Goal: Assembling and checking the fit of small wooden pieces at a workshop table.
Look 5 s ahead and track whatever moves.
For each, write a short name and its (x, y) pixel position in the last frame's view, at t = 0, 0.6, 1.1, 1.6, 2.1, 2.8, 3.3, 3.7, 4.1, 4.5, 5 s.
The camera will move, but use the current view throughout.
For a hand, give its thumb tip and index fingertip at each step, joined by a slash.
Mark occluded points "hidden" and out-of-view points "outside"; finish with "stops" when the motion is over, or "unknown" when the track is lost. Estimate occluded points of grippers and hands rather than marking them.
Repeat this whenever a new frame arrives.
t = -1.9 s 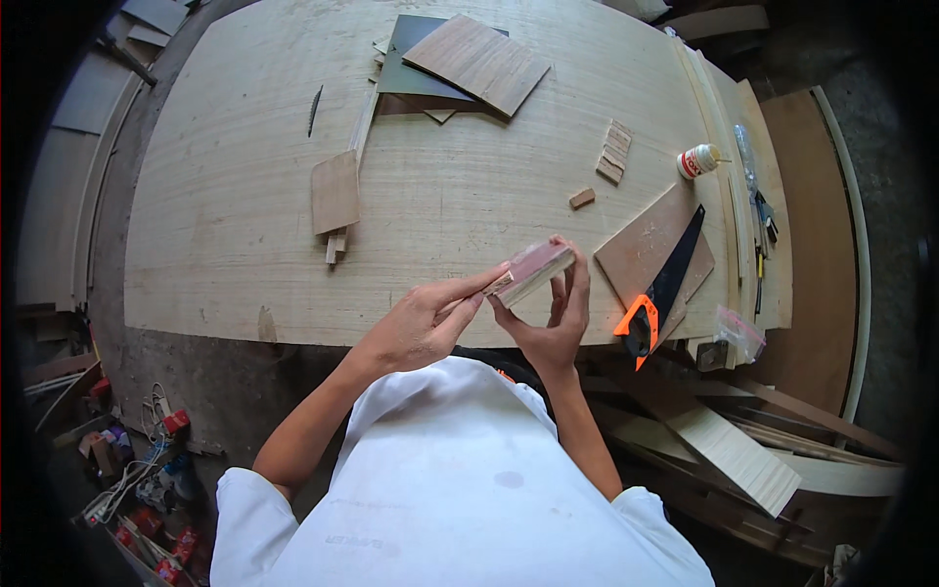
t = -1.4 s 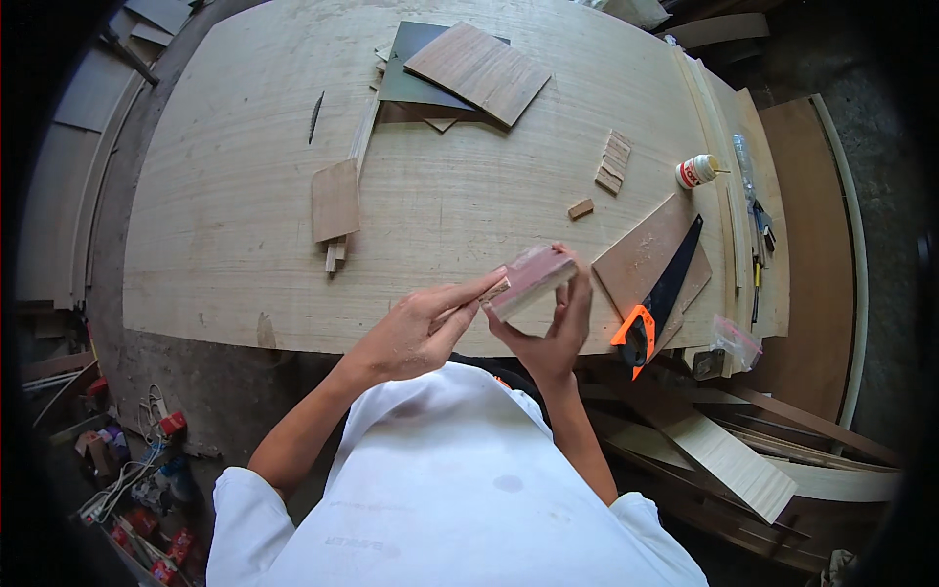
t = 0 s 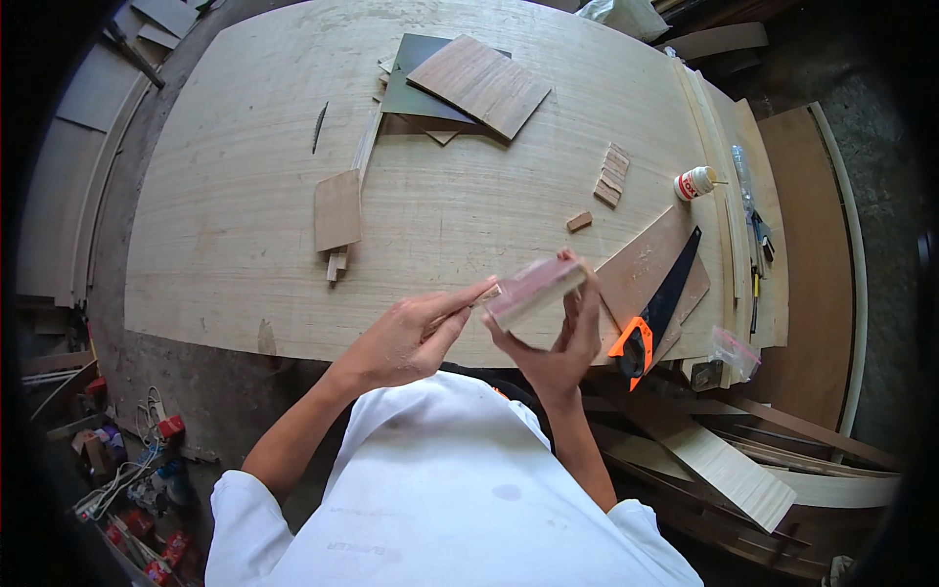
plywood sanding block with pink sandpaper: (536, 291) (523, 284) (525, 283) (531, 298) (531, 293) (542, 306) (537, 300) (535, 290) (537, 294) (523, 325) (518, 322)
thin narrow wooden strip: (464, 308) (455, 317) (451, 317) (458, 316) (460, 313) (459, 311) (459, 304) (462, 305) (456, 304) (424, 303) (420, 302)
left hand: (457, 317)/(491, 282) (448, 324)/(488, 287) (446, 325)/(491, 287) (471, 332)/(494, 279) (468, 327)/(497, 278) (466, 323)/(499, 275) (469, 316)/(498, 269) (467, 319)/(500, 268) (474, 316)/(495, 270) (488, 320)/(487, 287) (496, 321)/(475, 302)
right hand: (487, 325)/(577, 262) (483, 324)/(566, 260) (485, 325)/(568, 258) (486, 340)/(566, 267) (479, 339)/(561, 263) (484, 340)/(569, 268) (482, 332)/(565, 261) (482, 333)/(567, 263) (526, 311)/(569, 245) (550, 294)/(516, 270) (534, 279)/(507, 271)

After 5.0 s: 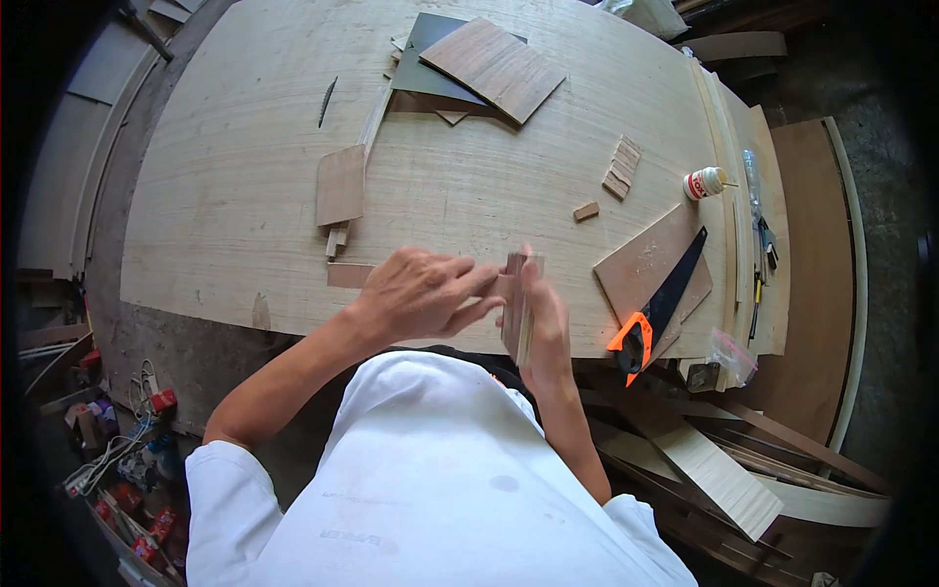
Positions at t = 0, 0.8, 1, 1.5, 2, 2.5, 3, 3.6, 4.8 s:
plywood sanding block with pink sandpaper: (519, 307) (526, 289) (516, 293) (525, 263) (529, 297) (532, 287) (541, 258) (550, 258) (550, 299)
thin narrow wooden strip: (420, 280) (428, 270) (420, 254) (426, 265) (431, 268) (436, 256) (443, 250) (450, 249) (391, 240)
left hand: (498, 304)/(477, 283) (502, 292)/(484, 274) (498, 284)/(479, 267) (505, 291)/(491, 269) (504, 291)/(494, 272) (510, 290)/(495, 274) (518, 282)/(504, 260) (525, 282)/(517, 260) (460, 256)/(446, 248)
right hand: (540, 263)/(511, 254) (541, 249)/(515, 251) (537, 246)/(511, 245) (548, 227)/(514, 231) (546, 246)/(519, 252) (547, 242)/(525, 251) (560, 227)/(527, 239) (571, 227)/(537, 238) (578, 269)/(552, 269)

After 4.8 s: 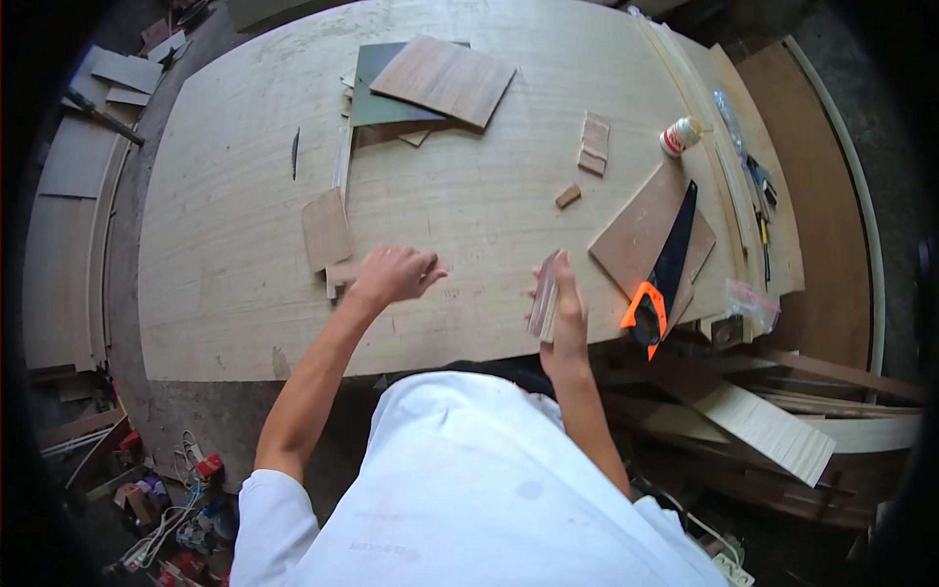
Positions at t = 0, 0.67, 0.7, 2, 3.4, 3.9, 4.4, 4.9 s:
plywood sanding block with pink sandpaper: (546, 295) (515, 278) (516, 266) (567, 257) (578, 265) (555, 279) (518, 297) (528, 300)
thin narrow wooden strip: (384, 273) (421, 283) (423, 285) (452, 297) (431, 302) (441, 287) (467, 270) (473, 272)
left hand: (452, 274)/(438, 269) (495, 292)/(477, 277) (498, 297)/(482, 281) (472, 306)/(493, 258) (486, 306)/(504, 262) (460, 260)/(462, 233) (465, 248)/(476, 228) (468, 282)/(463, 248)
right hand: (564, 260)/(544, 265) (522, 231)/(502, 239) (525, 220)/(502, 231) (533, 257)/(585, 215) (539, 265)/(596, 219) (542, 263)/(571, 236) (511, 280)/(538, 245) (539, 274)/(522, 273)

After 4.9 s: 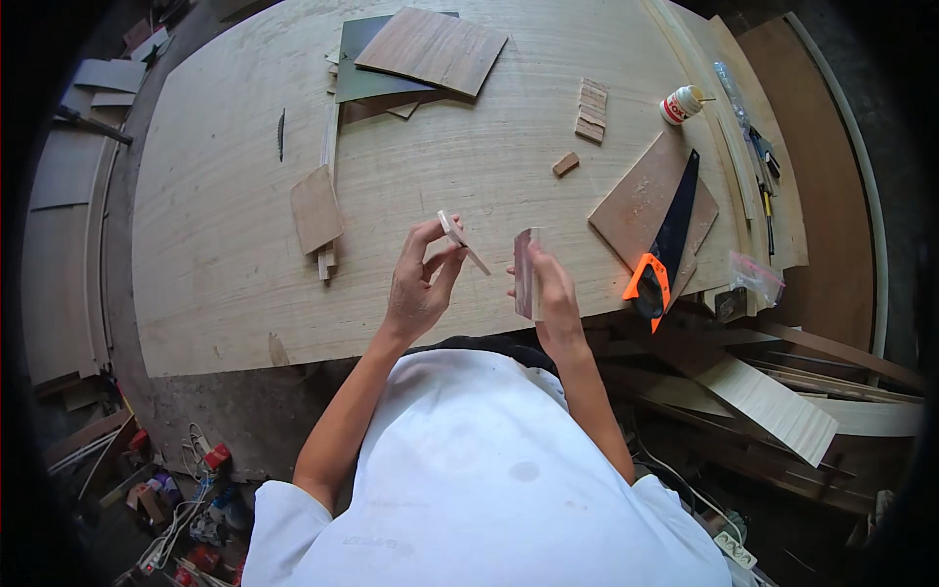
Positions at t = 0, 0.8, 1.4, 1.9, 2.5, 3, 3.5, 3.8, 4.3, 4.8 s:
plywood sanding block with pink sandpaper: (525, 273) (486, 252) (476, 252) (474, 255) (480, 268) (480, 275) stops
thin narrow wooden strip: (465, 245) (466, 243) (456, 247) (454, 250) (460, 266) (462, 269) (466, 264) (462, 270) (457, 263) (465, 265)
left hand: (460, 256)/(454, 220) (458, 253)/(463, 220) (454, 253)/(456, 228) (451, 250)/(455, 236) (454, 258)/(472, 255) (452, 273)/(460, 259) (461, 278)/(464, 256) (454, 283)/(459, 262) (439, 267)/(452, 254) (457, 276)/(461, 258)
right hand: (536, 245)/(518, 244) (485, 258)/(493, 216) (473, 252)/(480, 226) (470, 260)/(475, 237) (478, 272)/(483, 251) (478, 280)/(483, 266) (483, 272)/(487, 258) (476, 290)/(484, 262) (467, 280)/(479, 254) (478, 280)/(486, 263)

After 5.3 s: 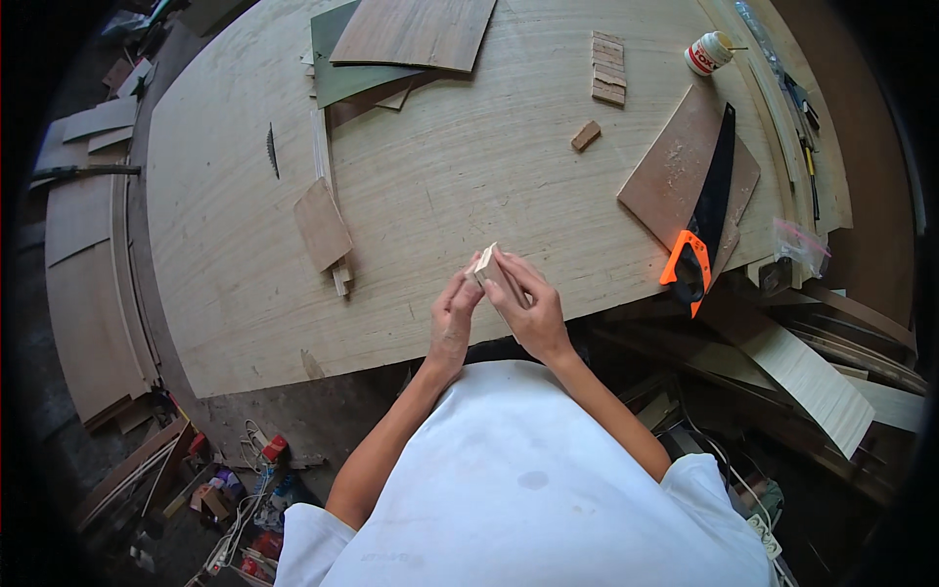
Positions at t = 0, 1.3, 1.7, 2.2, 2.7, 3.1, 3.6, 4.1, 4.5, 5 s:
plywood sanding block with pink sandpaper: (499, 276) (535, 222) (499, 247) (543, 194) (496, 247) (527, 215) (498, 240) (538, 255) (514, 262) (512, 253)
thin narrow wooden strip: (477, 269) (484, 248) (481, 238) (478, 248) (464, 275) (466, 273) (454, 291) (456, 281) (452, 280) (470, 252)
left hand: (468, 280)/(477, 255) (453, 284)/(461, 252) (446, 282)/(456, 247) (447, 288)/(449, 246) (443, 287)/(460, 253) (451, 303)/(447, 253) (451, 311)/(413, 246) (452, 287)/(428, 263) (455, 285)/(451, 271) (448, 281)/(452, 265)
right hand: (492, 281)/(501, 251) (512, 253)/(532, 204) (501, 262)/(512, 211) (511, 230)/(532, 176) (484, 267)/(495, 211) (510, 250)/(517, 193) (496, 261)/(510, 200) (526, 245)/(544, 214) (507, 254)/(516, 235) (496, 258)/(510, 226)

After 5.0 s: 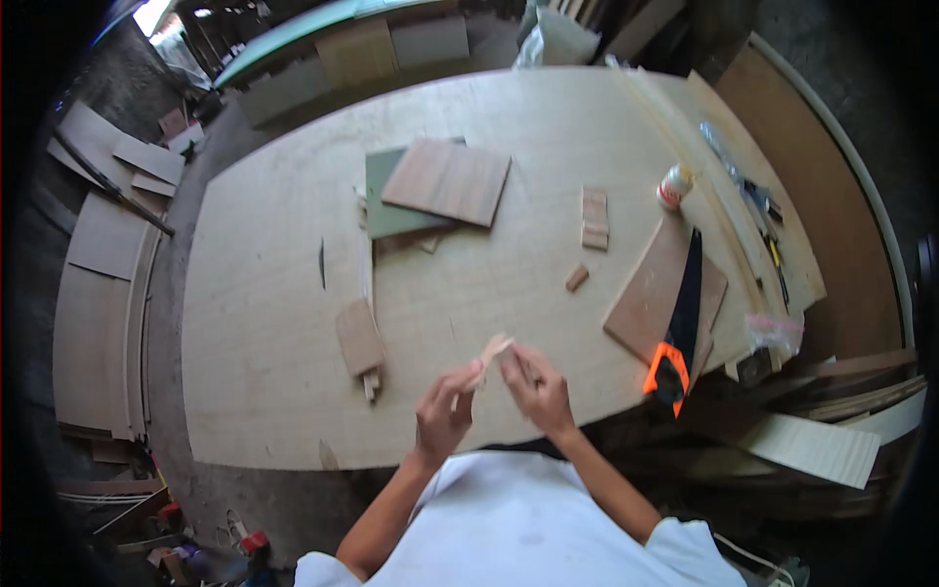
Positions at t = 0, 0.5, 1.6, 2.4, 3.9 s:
plywood sanding block with pink sandpaper: (516, 367) (505, 361) (519, 339) (502, 382) (490, 350)
thin narrow wooden strip: (486, 361) (481, 352) (470, 359) (467, 371) (450, 353)
left hand: (467, 384)/(472, 369) (475, 373)/(476, 361) (464, 376)/(460, 365) (461, 387)/(459, 379) (442, 375)/(439, 366)
right hand: (504, 370)/(514, 347) (497, 371)/(518, 328) (511, 356)/(531, 309) (501, 407)/(518, 343) (489, 367)/(506, 319)

